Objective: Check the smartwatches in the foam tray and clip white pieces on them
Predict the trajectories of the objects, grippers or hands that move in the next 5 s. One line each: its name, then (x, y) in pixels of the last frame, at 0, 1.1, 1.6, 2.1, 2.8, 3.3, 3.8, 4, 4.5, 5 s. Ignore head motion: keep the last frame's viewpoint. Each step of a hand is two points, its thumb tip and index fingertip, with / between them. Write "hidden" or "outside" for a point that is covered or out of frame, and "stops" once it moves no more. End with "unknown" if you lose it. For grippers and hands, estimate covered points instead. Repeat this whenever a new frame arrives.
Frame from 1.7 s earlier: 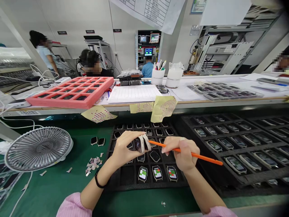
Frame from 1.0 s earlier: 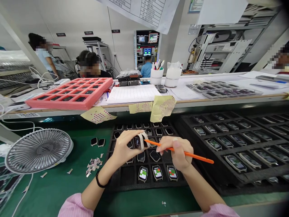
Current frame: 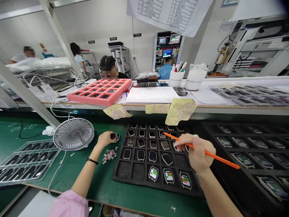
orange stick tool: (201, 151) (212, 164) (175, 170) (181, 157) (171, 130) stops
silver smartwatch with dark screen: (179, 146) (184, 160) stops
silver square smartwatch: (154, 174) (154, 174) (157, 170) (156, 150) (148, 133) (148, 132) stops
silver square smartwatch: (169, 176) (169, 176) (168, 173) (170, 158) (162, 133) stops
left hand: (115, 140)/(115, 134) (184, 166)/(177, 157) (158, 178)/(159, 167) (158, 159)/(158, 147) (150, 131)/(151, 129) (149, 130)/(151, 128) (150, 131)/(151, 128) (151, 135)/(152, 128) (150, 134)/(151, 127) (150, 132)/(151, 127)
right hand: (194, 138)/(176, 145) (203, 152)/(191, 158) (170, 168)/(166, 168) (171, 152)/(166, 151) (161, 130)/(158, 129) (162, 133)/(157, 129) stops

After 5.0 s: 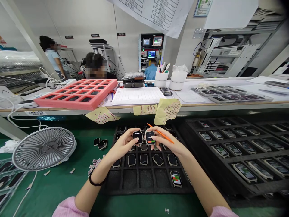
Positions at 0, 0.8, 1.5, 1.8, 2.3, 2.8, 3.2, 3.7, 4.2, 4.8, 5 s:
silver square smartwatch: (138, 137) (135, 138) (136, 137) (136, 144) (134, 136) (135, 137) (135, 140) (136, 136) (134, 140) (133, 140) (135, 136)
left hand: (140, 138)/(141, 131) (139, 136)/(139, 132) (136, 134)/(139, 130) (139, 153)/(141, 133) (139, 140)/(138, 129) (137, 136)/(139, 130) (136, 133)/(140, 133) (139, 138)/(140, 129) (138, 134)/(140, 134) (137, 133)/(140, 133) (138, 137)/(139, 129)
right hand: (152, 137)/(147, 132) (151, 136)/(147, 133) (150, 138)/(146, 134) (153, 138)/(147, 136) (150, 142)/(146, 133) (150, 138)/(146, 132) (150, 134)/(145, 134) (149, 140)/(146, 133) (149, 137)/(146, 133) (149, 139)/(145, 134) (148, 143)/(145, 133)

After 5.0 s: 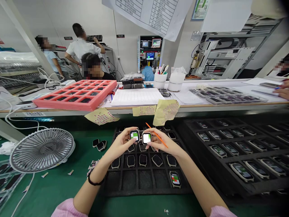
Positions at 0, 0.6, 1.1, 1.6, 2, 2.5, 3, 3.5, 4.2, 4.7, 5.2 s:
left hand: (138, 138)/(138, 129) (137, 136)/(138, 131) (135, 133)/(139, 133) (136, 135)/(138, 130) (136, 133)/(139, 132) (136, 136)/(137, 131) (137, 139)/(137, 131) (134, 131)/(134, 133) (135, 131)/(135, 132) (132, 131)/(136, 127) (140, 144)/(140, 129)
right hand: (147, 143)/(144, 134) (148, 138)/(146, 132) (149, 134)/(148, 134) (148, 141)/(147, 132) (148, 134)/(148, 133) (148, 138)/(147, 132) (147, 138)/(148, 133) (148, 137)/(148, 133) (148, 138)/(146, 134) (149, 136)/(148, 133) (148, 132)/(144, 132)

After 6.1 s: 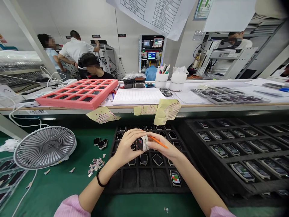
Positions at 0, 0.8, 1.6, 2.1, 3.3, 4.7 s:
orange stick tool: (158, 142) (155, 138) (181, 151) (182, 155) (161, 138) (197, 161)
silver square smartwatch: (141, 143) (142, 145) (141, 145) (142, 146) (141, 141) (117, 178)
silver square smartwatch: (147, 142) (148, 144) (147, 143) (148, 144) (147, 139) (185, 159)
left hand: (145, 146)/(148, 136) (146, 148)/(148, 137) (146, 149)/(147, 136) (147, 149)/(148, 137) (147, 147)/(144, 133) (116, 184)/(120, 172)
right hand: (147, 144)/(140, 136) (148, 143)/(143, 133) (177, 142)/(162, 152) (177, 145)/(161, 157) (146, 141)/(157, 139) (186, 154)/(194, 163)

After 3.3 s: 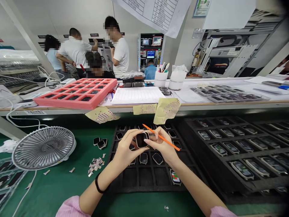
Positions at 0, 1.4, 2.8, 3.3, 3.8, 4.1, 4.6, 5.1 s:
orange stick tool: (161, 137) (197, 160) (196, 158) (164, 134) (161, 132) (162, 132) stops
silver square smartwatch: (140, 140) (116, 177) hidden (113, 178) stops
silver square smartwatch: (147, 139) (185, 158) hidden hidden hidden hidden hidden hidden
silver square smartwatch: (175, 177) (175, 177) (159, 150) (137, 138) (137, 136) (137, 136) (136, 137) (135, 133)
silver square smartwatch: hidden (191, 174) (184, 161) (151, 138) (148, 135) stops
left hand: (147, 147)/(144, 133) (116, 184)/(120, 172) (164, 155)/(161, 144) (138, 134)/(140, 131) (139, 133)/(140, 129) (137, 132)/(140, 129) (136, 133)/(139, 130) (139, 137)/(137, 127)
right hand: (146, 141)/(157, 139) (186, 153)/(194, 161) (184, 152)/(179, 151) (151, 136)/(149, 132) (150, 135)/(147, 129) (150, 134)/(148, 129) (153, 132)/(149, 130) (152, 136)/(149, 129)

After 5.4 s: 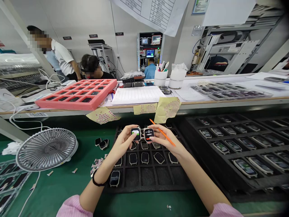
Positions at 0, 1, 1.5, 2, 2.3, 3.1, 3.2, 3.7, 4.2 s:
left hand: (137, 132)/(138, 127) (140, 136)/(139, 128) (141, 134)/(140, 133) (142, 135)/(140, 132) (139, 133)/(140, 130) (139, 134)/(139, 127) (140, 135)/(139, 128) (141, 134)/(139, 134) (138, 130)/(138, 131)
right hand: (151, 138)/(148, 129) (151, 138)/(148, 128) (151, 134)/(150, 131) (150, 137)/(149, 130) (151, 132)/(150, 131) (150, 139)/(148, 128) (149, 140)/(148, 129) (150, 133)/(150, 131) (151, 137)/(147, 128)

